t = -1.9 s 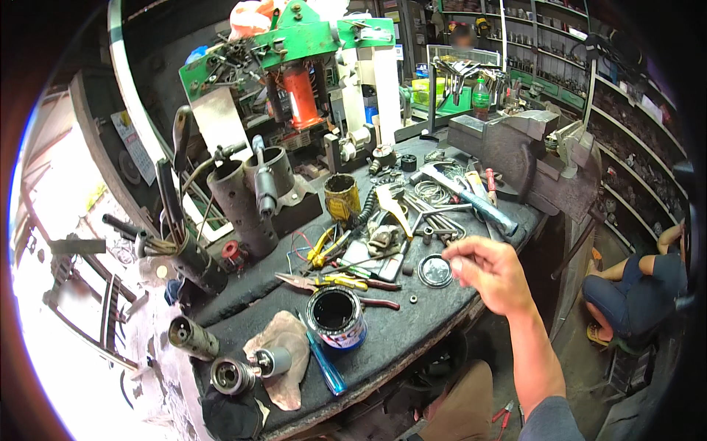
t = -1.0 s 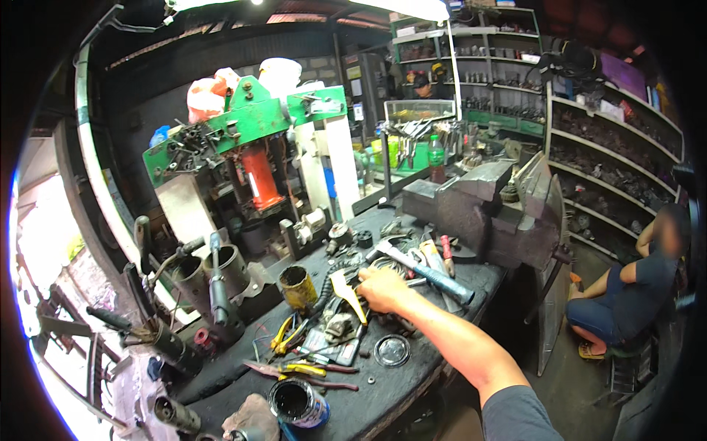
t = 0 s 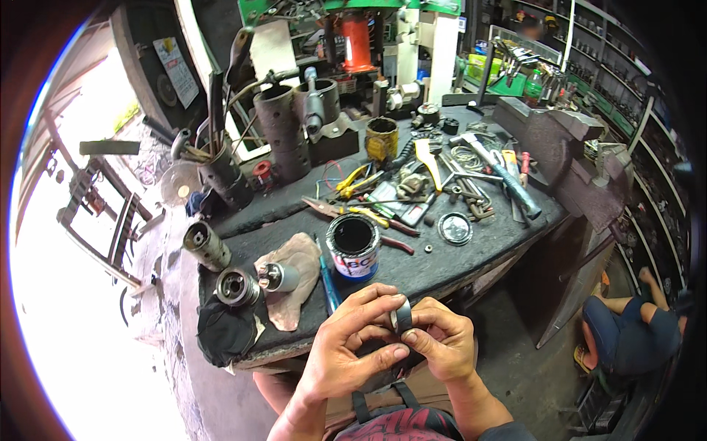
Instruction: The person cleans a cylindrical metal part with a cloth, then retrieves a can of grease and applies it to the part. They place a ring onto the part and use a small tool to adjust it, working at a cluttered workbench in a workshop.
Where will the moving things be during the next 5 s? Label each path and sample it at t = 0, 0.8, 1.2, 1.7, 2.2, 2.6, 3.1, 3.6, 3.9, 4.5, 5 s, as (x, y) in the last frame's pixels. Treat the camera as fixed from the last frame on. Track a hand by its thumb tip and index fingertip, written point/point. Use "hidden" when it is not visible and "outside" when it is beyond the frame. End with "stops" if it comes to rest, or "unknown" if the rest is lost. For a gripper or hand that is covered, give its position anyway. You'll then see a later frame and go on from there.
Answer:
roll of black electrical tape: (402, 315) (374, 355) (365, 346) (400, 341) (408, 344) (391, 365) (391, 363) (381, 374) (381, 374) (385, 371) (389, 374)
silver starter solenoid with copper terminals: (278, 277) (278, 277) (278, 277) (278, 274) (270, 318) (342, 370) (353, 386) (361, 383) (360, 380) (359, 373) (347, 377)
left hand: (404, 354)/(394, 293) (380, 373)/(381, 335) (368, 359)/(358, 329) (297, 284)/(265, 255) (236, 300)/(266, 286) (320, 352)/(340, 335) (339, 391)/(355, 347) (359, 391)/(353, 348) (361, 392)/(355, 352) (370, 377)/(368, 374) (363, 379)/(357, 377)
right hand: (397, 338)/(398, 321) (395, 355)/(395, 344) (382, 366)/(381, 339) (395, 363)/(394, 351) (407, 365)/(403, 356) (398, 385)/(394, 373) (399, 376)/(392, 371) (390, 386)/(382, 379) (388, 383)/(382, 379) (381, 387)/(382, 377) (381, 384)/(384, 373)

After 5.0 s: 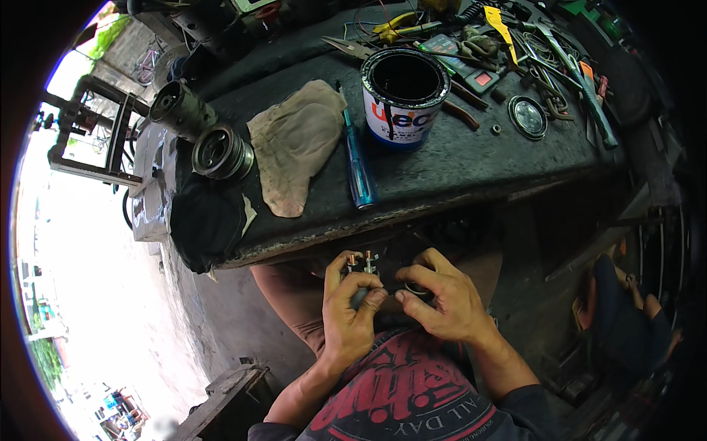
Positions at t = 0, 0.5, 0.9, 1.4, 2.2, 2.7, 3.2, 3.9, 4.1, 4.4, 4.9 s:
roll of black electrical tape: (418, 288) (433, 283) (424, 288) (425, 290) (426, 290) (430, 287) (430, 284) (434, 288) (432, 287) (428, 283) (427, 285)
silver starter solenoid with copper terminals: (362, 282) (374, 295) (376, 293) (380, 293) (382, 290) (385, 285) (383, 291) (389, 305) (387, 304) stops
left hand: (383, 289)/(376, 284) (387, 300)/(368, 255) (388, 305)/(373, 249) (391, 302)/(379, 249) (387, 296)/(382, 248) (395, 282)/(386, 247) (393, 289)/(383, 250) (384, 293)/(391, 255) (383, 293)/(391, 252) (378, 290)/(386, 252) (371, 286)/(385, 250)
right hand: (405, 299)/(410, 284) (410, 283)/(410, 275) (398, 291)/(400, 281) (401, 290)/(403, 278) (402, 289)/(410, 278) (405, 286)/(413, 275) (408, 292)/(413, 269) (411, 297)/(417, 274) (406, 298)/(407, 273) (403, 294)/(401, 273) (401, 296)/(394, 270)

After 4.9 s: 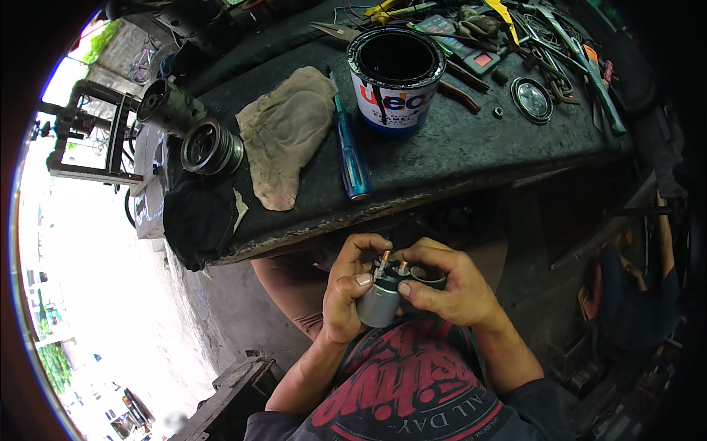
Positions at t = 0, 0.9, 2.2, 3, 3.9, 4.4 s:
roll of black electrical tape: (428, 278) (431, 286) (432, 287) (424, 289) (439, 298) (445, 308)
silver starter solenoid with copper terminals: (381, 295) (381, 299) (383, 301) (379, 299) (383, 310) (388, 315)
left hand: (368, 281)/(383, 242) (355, 289)/(376, 253) (358, 271)/(375, 267) (371, 279)/(374, 245) (362, 291)/(377, 261) (367, 298)/(384, 271)
right hand: (401, 290)/(393, 262) (400, 305)/(393, 269) (401, 303)/(394, 271) (402, 305)/(411, 269) (408, 312)/(420, 283) (413, 324)/(422, 290)

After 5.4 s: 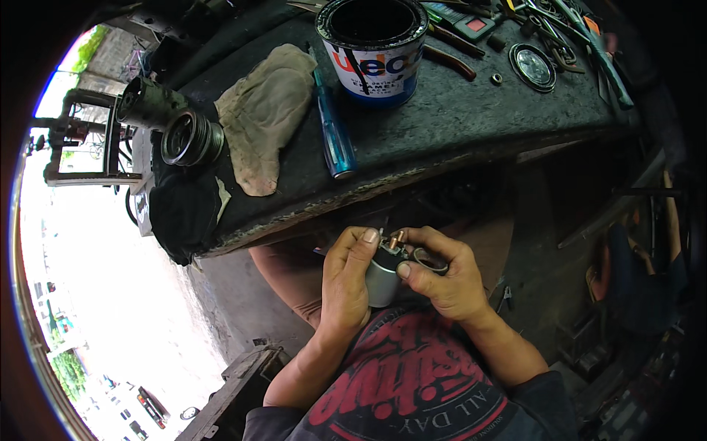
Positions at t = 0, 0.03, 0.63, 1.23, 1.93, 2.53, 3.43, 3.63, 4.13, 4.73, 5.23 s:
roll of black electrical tape: (429, 261) (428, 262) (426, 270) (429, 271) (440, 269) (431, 280) (422, 281) (427, 285) (430, 280) (436, 274) (430, 275)
silver starter solenoid with copper terminals: (383, 271) (383, 271) (380, 279) (378, 286) (378, 290) (377, 296) (377, 277) (377, 277) (376, 277) (382, 284) (377, 289)
left hand: (363, 234)/(379, 240) (362, 234)/(379, 239) (365, 253)/(377, 235) (344, 252)/(378, 243) (341, 256)/(378, 244) (342, 248)/(387, 255) (369, 265)/(376, 245) (367, 263)/(376, 244) (366, 267)/(369, 241) (356, 256)/(383, 250) (347, 254)/(382, 255)
right hand: (397, 271)/(394, 241) (395, 271)/(393, 241) (411, 296)/(418, 270) (408, 289)/(415, 281) (413, 289)/(427, 279) (406, 303)/(399, 262) (406, 296)/(405, 235) (402, 303)/(411, 280) (405, 300)/(415, 289) (406, 289)/(414, 286) (401, 289)/(420, 278)

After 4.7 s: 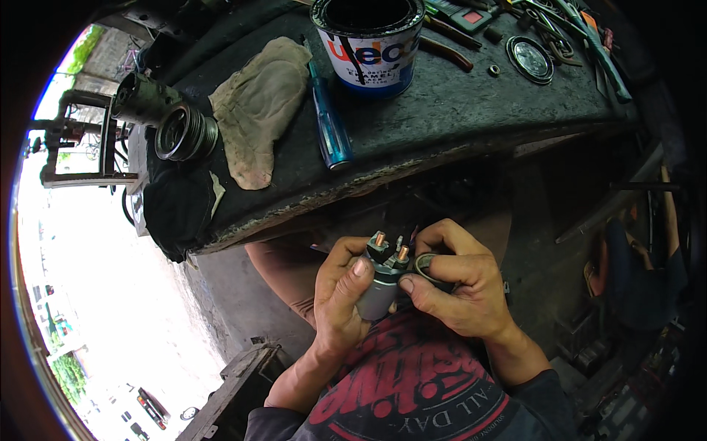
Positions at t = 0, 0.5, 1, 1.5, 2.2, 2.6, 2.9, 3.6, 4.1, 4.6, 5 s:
roll of black electrical tape: (436, 271) (431, 273) (431, 273) (421, 261) (407, 280) (424, 272) (434, 261) (432, 257) (430, 258) (428, 252) (423, 257)
silver starter solenoid with copper terminals: (381, 282) (377, 288) (377, 284) (378, 258) (371, 263) (372, 267) (375, 274) (378, 283) (379, 279) (382, 263) (379, 267)
left hand: (355, 254)/(382, 248) (345, 253)/(381, 253) (368, 279)/(374, 245) (365, 263)/(371, 227) (374, 272)/(378, 231) (363, 259)/(380, 228) (349, 254)/(386, 238) (343, 254)/(392, 248) (348, 253)/(393, 240) (371, 249)/(394, 230) (368, 243)/(392, 232)
right hand: (406, 287)/(414, 284) (401, 287)/(421, 275) (398, 290)/(390, 247) (389, 274)/(398, 231) (385, 318)/(409, 282) (400, 303)/(419, 276) (411, 282)/(425, 265) (407, 278)/(427, 270) (404, 273)/(406, 234) (399, 271)/(398, 218) (412, 288)/(419, 264)

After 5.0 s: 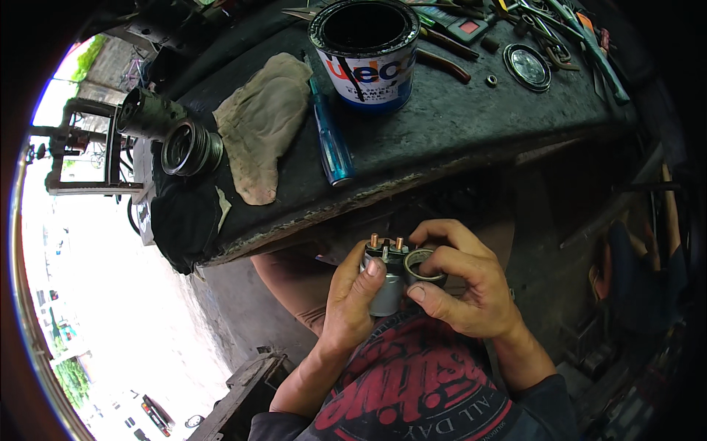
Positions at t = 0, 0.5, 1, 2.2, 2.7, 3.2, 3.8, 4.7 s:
roll of black electrical tape: (424, 269) (432, 271) (434, 266) (424, 283) (430, 296) hidden hidden (458, 80)
silver starter solenoid with copper terminals: (382, 279) (384, 286) (386, 291) (388, 289) (388, 295) (394, 291) (392, 311) (323, 289)
left hand: (370, 256)/(394, 244) (363, 264)/(396, 254) (356, 269)/(399, 259) (406, 275)/(399, 263) (414, 295)/(396, 273) (417, 292)/(401, 270) (413, 311)/(402, 296) (295, 271)/(335, 251)
right hand: (414, 299)/(420, 275) (417, 291)/(424, 277) (416, 283)/(420, 271) (407, 302)/(401, 253) (417, 314)/(409, 278) (421, 301)/(424, 288) (458, 270)/(460, 272) (468, 204)/(472, 169)

